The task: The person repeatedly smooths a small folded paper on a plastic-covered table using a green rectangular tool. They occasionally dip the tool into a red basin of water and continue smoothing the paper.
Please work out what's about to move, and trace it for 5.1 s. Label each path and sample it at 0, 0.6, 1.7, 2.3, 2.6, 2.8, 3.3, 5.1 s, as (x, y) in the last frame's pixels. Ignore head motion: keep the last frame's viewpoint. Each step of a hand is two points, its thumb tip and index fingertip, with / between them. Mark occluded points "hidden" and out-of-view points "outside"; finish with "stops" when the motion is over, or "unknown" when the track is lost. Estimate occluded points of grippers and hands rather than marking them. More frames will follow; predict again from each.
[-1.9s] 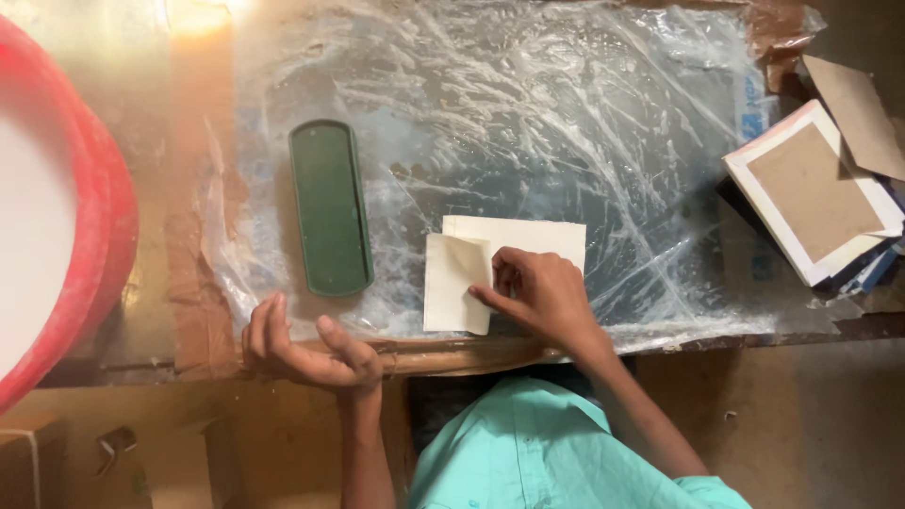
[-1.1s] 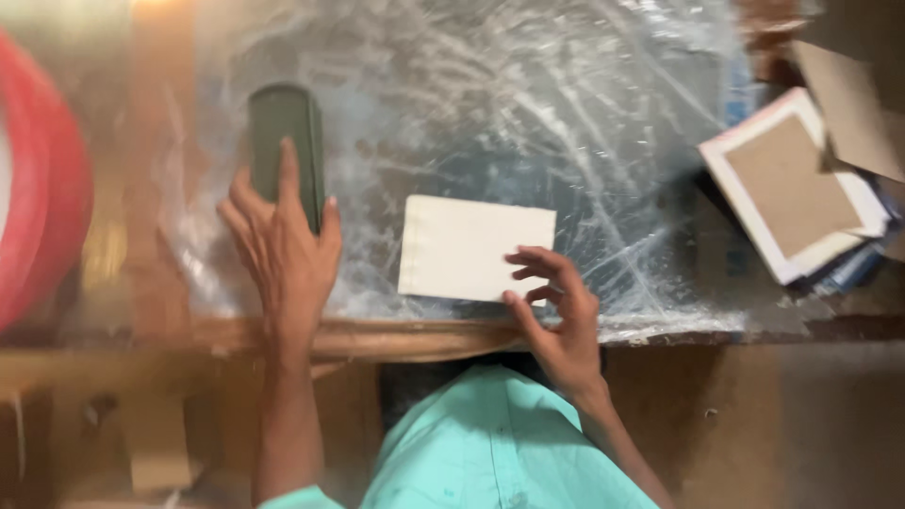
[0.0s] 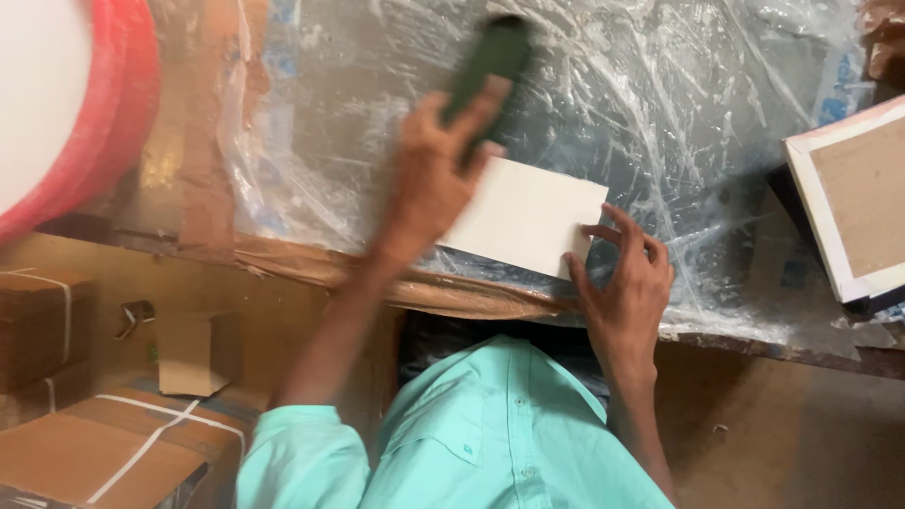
green rectangular brush: (484, 88) (543, 180) (324, 142) (324, 142) (324, 142) (324, 142) (324, 142) (206, 19)
cream paper sheet: (526, 218) (526, 218) (533, 213) (525, 209) (498, 184) outside outside hidden
left hand: (496, 158)/(498, 91) (535, 236)/(549, 185) (337, 197)/(280, 165) (285, 244)/(215, 228) (291, 229)/(239, 209) (286, 239)/(239, 219) (331, 157)/(252, 112) (237, 30)/outside
right hand: (570, 260)/(613, 210) (510, 307)/(550, 243) (621, 247)/(642, 210) (532, 224)/(580, 201) (496, 215)/(518, 219) (486, 113)/(508, 55) (581, 277)/(592, 241) (574, 270)/(572, 258)

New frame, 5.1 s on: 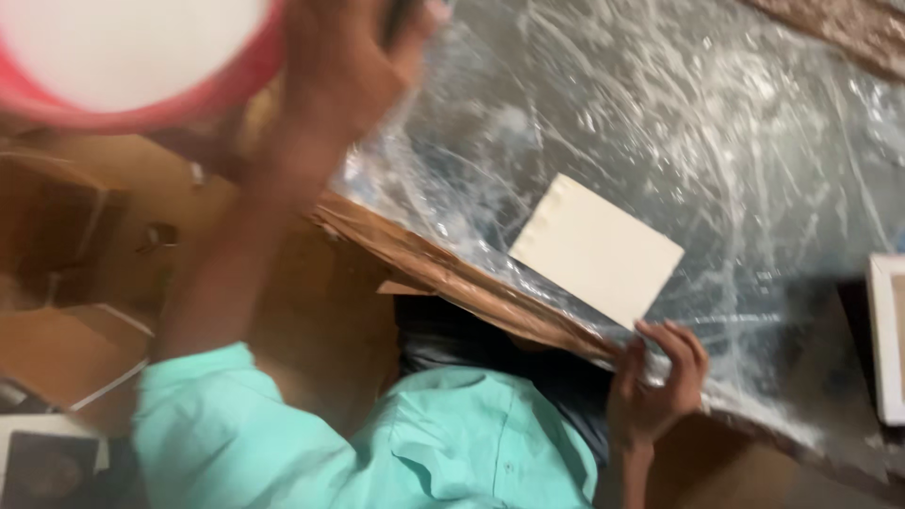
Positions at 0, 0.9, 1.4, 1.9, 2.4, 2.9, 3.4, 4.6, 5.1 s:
green rectangular brush: (400, 14) (574, 119) (557, 175) (755, 290) (462, 107) (462, 107) (462, 107) (708, 298) (474, 117)
cream paper sheet: (597, 250) (597, 250) (597, 250) (597, 250) (597, 250) (585, 267) hidden hidden hidden
left hand: (429, 35)/outside (571, 171)/(608, 118) (569, 231)/(609, 176) (717, 318)/(781, 279) (460, 169)/(463, 115) (393, 259)/(321, 253) (415, 241)/(390, 223) (657, 343)/(717, 314) (481, 167)/(486, 113)
right hand: (640, 341)/(646, 330) (624, 309)/(666, 279) (611, 319)/(686, 283) (522, 330)/(569, 253) (730, 334)/(745, 294) (625, 243)/(648, 232) (630, 204)/(685, 149) (487, 327)/(533, 258) (700, 324)/(707, 295)

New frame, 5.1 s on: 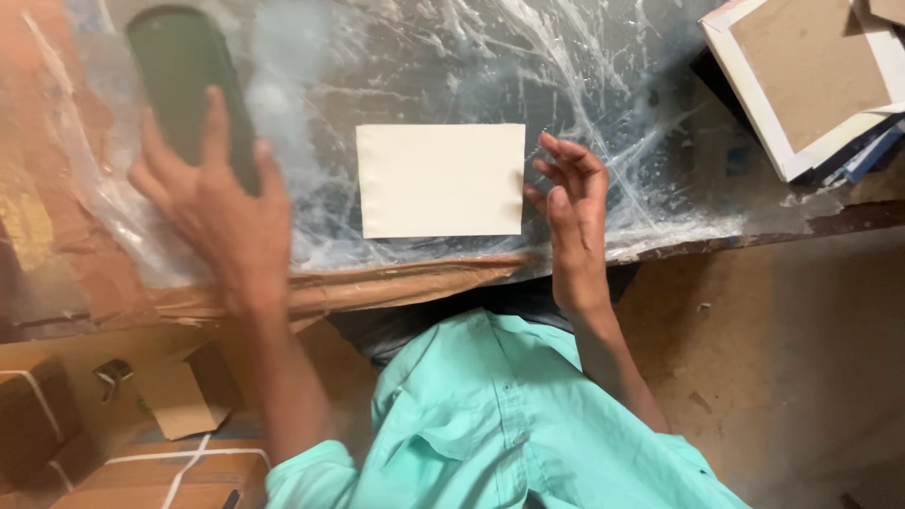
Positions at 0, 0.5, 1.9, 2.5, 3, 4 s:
green rectangular brush: (195, 106) (201, 128) (347, 160) (559, 114) (211, 159) (211, 159)
cream paper sheet: (441, 180) (396, 195) hidden hidden hidden hidden
left hand: (260, 150)/(207, 91) (223, 294)/(148, 283) (400, 217)/(391, 151) (550, 182)/(570, 116) (256, 230)/(191, 193) (246, 240)/(200, 213)
right hand: (558, 190)/(564, 144) (382, 207)/(390, 157) (489, 252)/(539, 169) (468, 272)/(518, 182) (568, 199)/(573, 152) (409, 213)/(400, 163)

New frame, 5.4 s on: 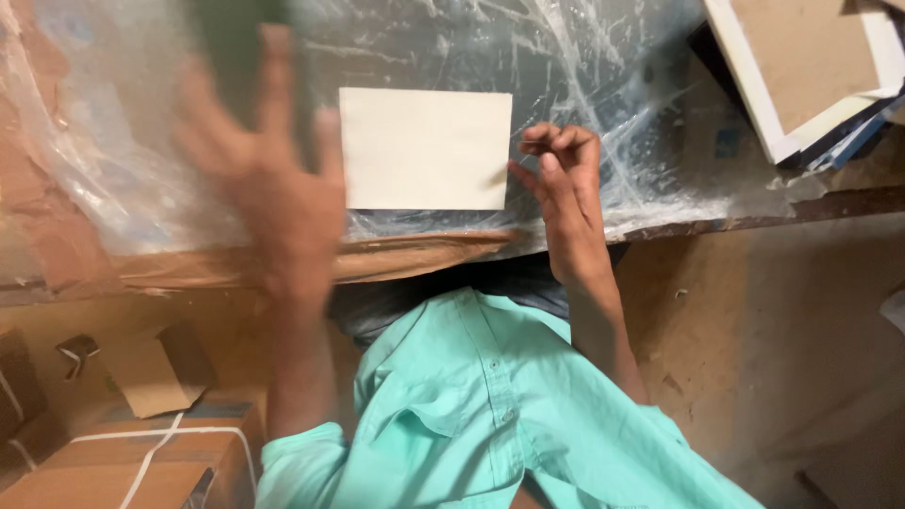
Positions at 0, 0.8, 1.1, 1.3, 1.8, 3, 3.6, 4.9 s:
green rectangular brush: (247, 64) (183, 117) (183, 117) (183, 117) (448, 90) (186, 96) (184, 104) (343, 130)
cream paper sheet: (426, 150) (414, 140) (381, 57) hidden hidden hidden hidden hidden
cream paper sheet: hidden hidden (404, 164) (404, 164) (404, 164) (404, 164) (384, 160) hidden
left hand: (325, 109)/(270, 39) (190, 229)/(109, 217) (191, 231)/(125, 212) (195, 205)/(105, 188) (465, 168)/(443, 80) (258, 156)/(210, 100) (260, 235)/(209, 235) (387, 203)/(370, 130)
right hand: (550, 160)/(557, 141) (423, 144)/(461, 115) (395, 101)/(417, 80) (378, 147)/(378, 9) (490, 180)/(518, 111) (547, 154)/(551, 129) (395, 126)/(406, 108) (501, 204)/(522, 149)

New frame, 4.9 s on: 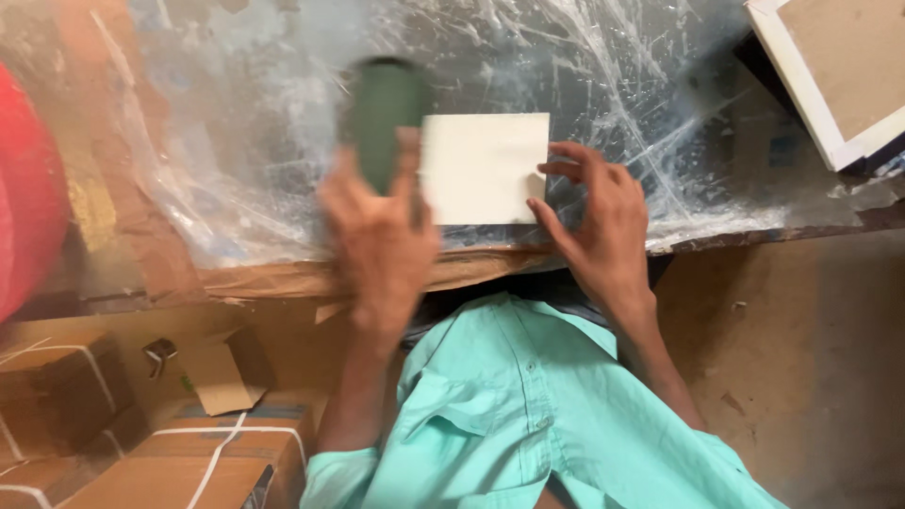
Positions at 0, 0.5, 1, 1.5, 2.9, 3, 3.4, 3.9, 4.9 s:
green rectangular brush: (385, 134) (645, 122) (230, 104) (231, 133) (231, 133) (231, 133) (231, 133) (231, 133) (487, 120)
cream paper sheet: (478, 168) (478, 168) (478, 168) (426, 161) hidden hidden hidden hidden hidden
left hand: (425, 204)/(410, 134) (618, 195)/(652, 132) (282, 155)/(219, 112) (253, 237)/(166, 200) (430, 221)/(389, 157) (483, 209)/(448, 143) (480, 207)/(462, 134) (443, 218)/(417, 149) (485, 191)/(503, 121)
right hand: (537, 203)/(560, 148) (696, 192)/(715, 166) (595, 157)/(601, 128) (444, 138)/(442, 130) (571, 242)/(607, 228) (551, 248)/(582, 228) (490, 233)/(493, 176) (480, 217)/(499, 158) (544, 236)/(558, 206)

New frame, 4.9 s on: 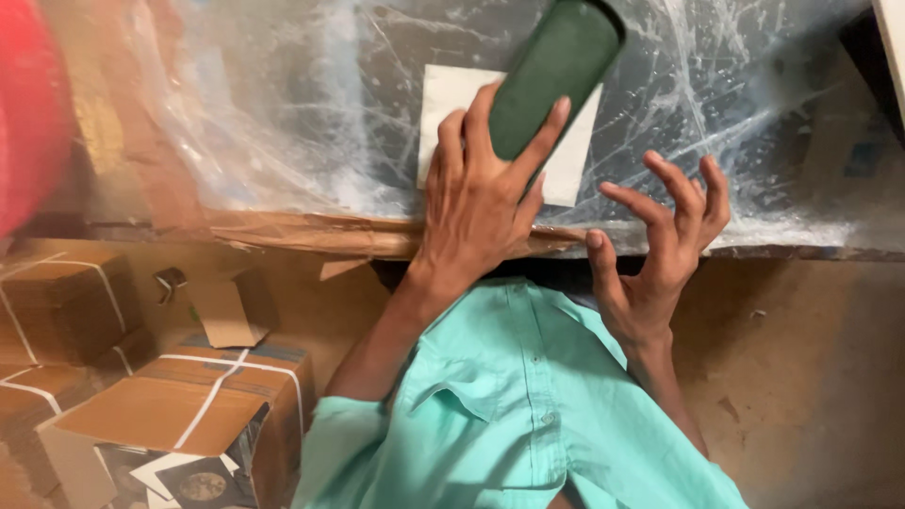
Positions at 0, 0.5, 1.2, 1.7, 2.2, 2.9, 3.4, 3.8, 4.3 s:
green rectangular brush: (549, 88) (670, 132) (541, 82) (645, 117) (661, 142) (590, 109) (554, 108) (362, 52) (293, 66)
left hand: (533, 168)/(566, 91) (616, 226)/(658, 166) (535, 180)/(556, 104) (607, 214)/(645, 146) (622, 220)/(668, 151) (560, 193)/(597, 124) (555, 183)/(563, 117) (396, 134)/(387, 64) (564, 206)/(609, 150)
right hand: (590, 225)/(610, 195) (616, 238)/(641, 203) (669, 244)/(673, 206) (687, 267)/(693, 217) (635, 260)/(646, 214) (675, 237)/(661, 203) (675, 238)/(661, 204) (707, 251)/(704, 222) (705, 256)/(711, 232)

